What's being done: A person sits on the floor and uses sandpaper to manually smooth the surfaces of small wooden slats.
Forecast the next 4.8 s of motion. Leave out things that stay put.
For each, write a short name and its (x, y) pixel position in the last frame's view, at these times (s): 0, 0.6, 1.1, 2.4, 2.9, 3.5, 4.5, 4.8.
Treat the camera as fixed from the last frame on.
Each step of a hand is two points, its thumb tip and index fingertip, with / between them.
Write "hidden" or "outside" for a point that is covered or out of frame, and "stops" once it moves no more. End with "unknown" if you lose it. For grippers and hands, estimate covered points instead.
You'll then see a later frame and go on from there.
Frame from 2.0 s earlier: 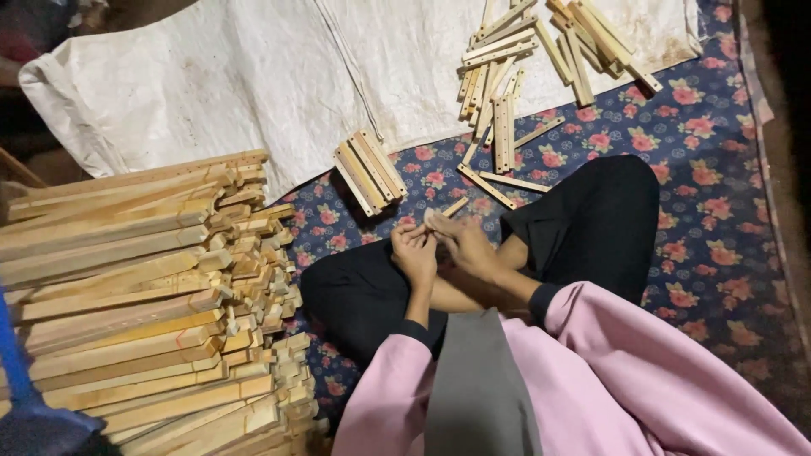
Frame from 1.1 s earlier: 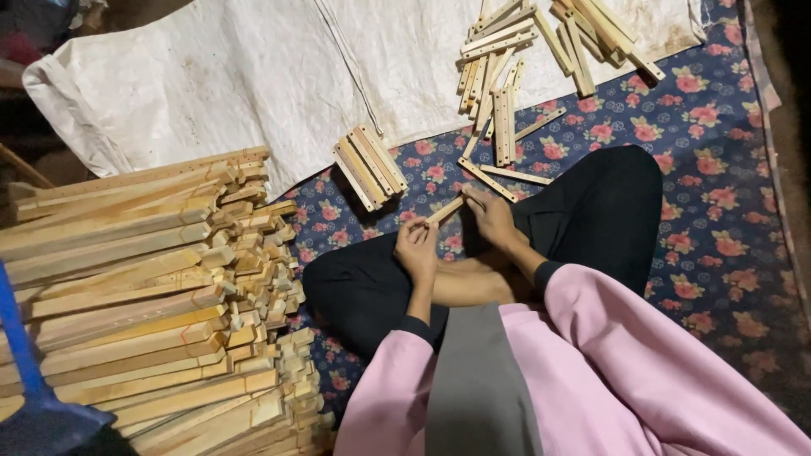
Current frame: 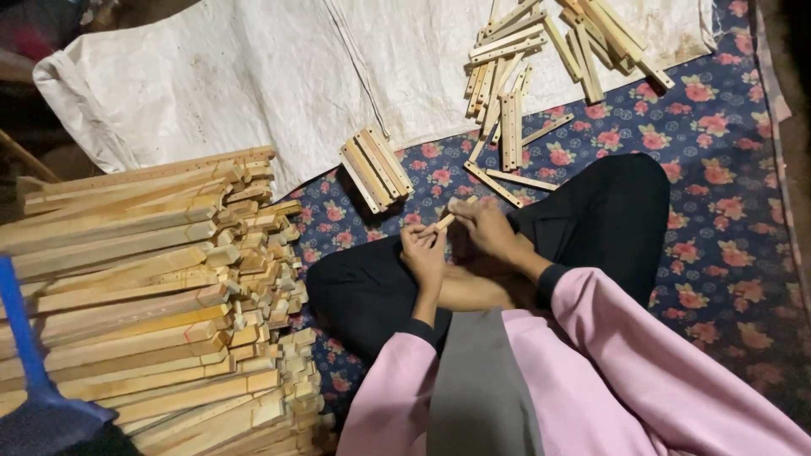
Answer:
piece of sandpaper: (459, 208) (478, 219) (439, 215) (363, 193) (463, 206) (481, 200) (490, 196) (486, 196)
small wooden slat: (450, 218) (463, 217) (445, 197) (379, 164) (390, 159) stops
small wooden slat: (494, 185) (494, 185) (494, 185) (494, 185) (468, 200) (458, 210) (449, 212) (445, 214)
left hand: (446, 230)/(424, 228) (453, 239)/(452, 223) (430, 233)/(426, 221) (349, 205)/(342, 196) (470, 233)/(467, 220) (461, 229)/(450, 218) (443, 223)/(440, 220) (441, 223)/(437, 223)
right hand: (458, 217)/(449, 209) (465, 227)/(469, 232) (428, 228)/(434, 241) (365, 208)/(357, 187) (463, 216)/(464, 206) (473, 208)/(470, 195) (494, 210)/(483, 202) (487, 214)/(477, 197)

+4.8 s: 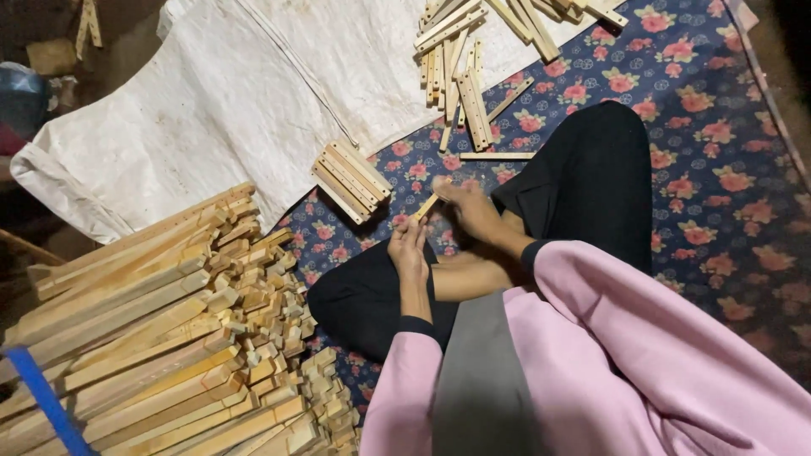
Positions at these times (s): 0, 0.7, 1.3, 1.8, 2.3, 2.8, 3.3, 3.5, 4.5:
piece of sandpaper: (442, 186) (452, 184) (439, 188) (430, 198) (450, 181) (420, 210) (454, 180) (457, 178) (440, 194)
small wooden slat: (424, 209) (431, 203) (427, 199) (437, 197) (432, 201) (433, 197) (432, 198) (433, 200) (432, 205)
right hand: (448, 204)/(434, 190) (455, 198)/(442, 186) (448, 204)/(431, 193) (438, 215)/(419, 200) (454, 195)/(437, 182) (421, 213)/(424, 232) (458, 192)/(446, 180) (458, 192)/(445, 178) (449, 209)/(431, 198)

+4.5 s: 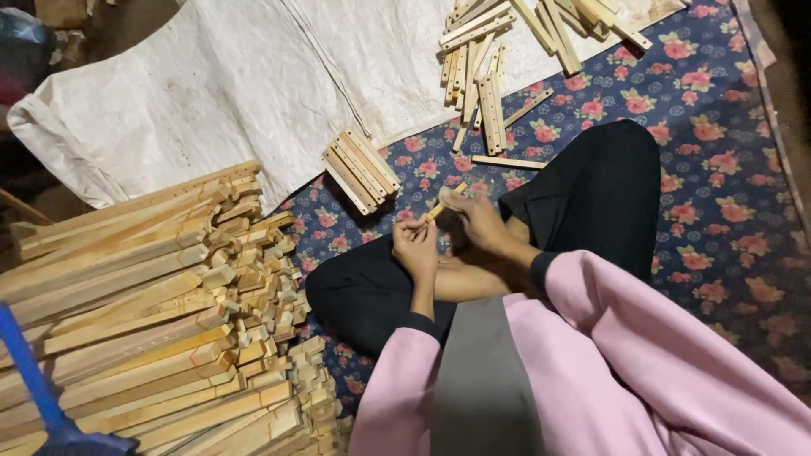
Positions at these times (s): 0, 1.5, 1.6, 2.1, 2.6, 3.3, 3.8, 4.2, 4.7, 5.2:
piece of sandpaper: (450, 198) (433, 214) (446, 200) (447, 197) (447, 201) (462, 196) (443, 211) (440, 216) (478, 201) (414, 207)
small wooden slat: (440, 208) (445, 203) (442, 205) (441, 205) (441, 211) (441, 216) (455, 201) (455, 201) (460, 208) (394, 180)
left hand: (434, 223)/(418, 225) (434, 223)/(410, 219) (433, 221)/(409, 222) (436, 219)/(415, 222) (437, 224)/(417, 225) (441, 225)/(419, 224) (443, 224)/(422, 223) (443, 228)/(424, 226) (451, 225)/(447, 219) (420, 227)/(412, 219)
right hand: (457, 214)/(441, 200) (445, 231)/(424, 213) (456, 215)/(437, 200) (454, 213)/(439, 202) (450, 214)/(445, 199) (464, 208)/(453, 196) (452, 229)/(432, 218) (452, 232)/(432, 222) (462, 213)/(477, 208) (409, 225)/(408, 217)

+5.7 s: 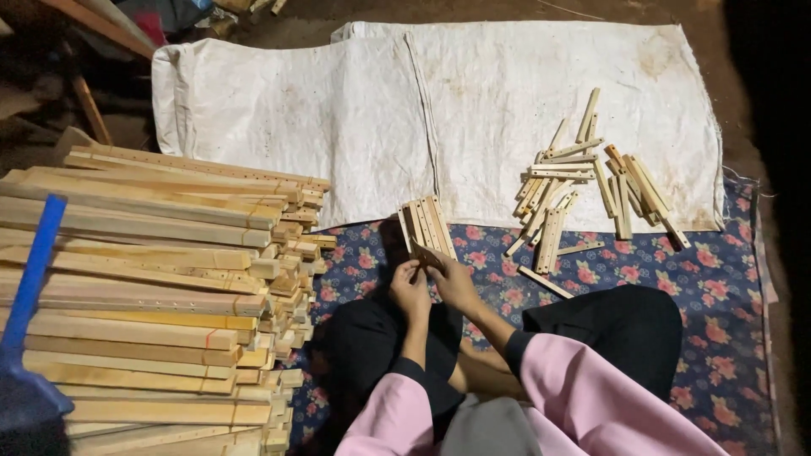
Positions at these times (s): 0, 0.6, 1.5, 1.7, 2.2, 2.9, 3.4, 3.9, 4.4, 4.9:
piece of sandpaper: (428, 257) (429, 258) (530, 261) (535, 260) (500, 278) (505, 292) (522, 289) (502, 294) (525, 287) (514, 289)
small wooden slat: (545, 282) (545, 282) (539, 286) (540, 285) (499, 287) (490, 290) (487, 289) stops
left hand: (424, 270)/(418, 262) (422, 268)/(415, 258) (510, 276)/(508, 265) (517, 271)/(511, 261) (478, 289)/(470, 289) (484, 295)/(476, 289) (481, 294)/(474, 289) (474, 291)/(470, 286) (481, 290)/(475, 285) (475, 290)/(469, 284)
right hand: (423, 270)/(421, 259) (422, 269)/(413, 247) (528, 267)/(527, 255) (530, 267)/(528, 254) (504, 290)/(501, 277) (509, 311)/(495, 280) (523, 305)/(515, 278) (509, 312)/(494, 284) (520, 287)/(517, 277) (515, 304)/(506, 276)

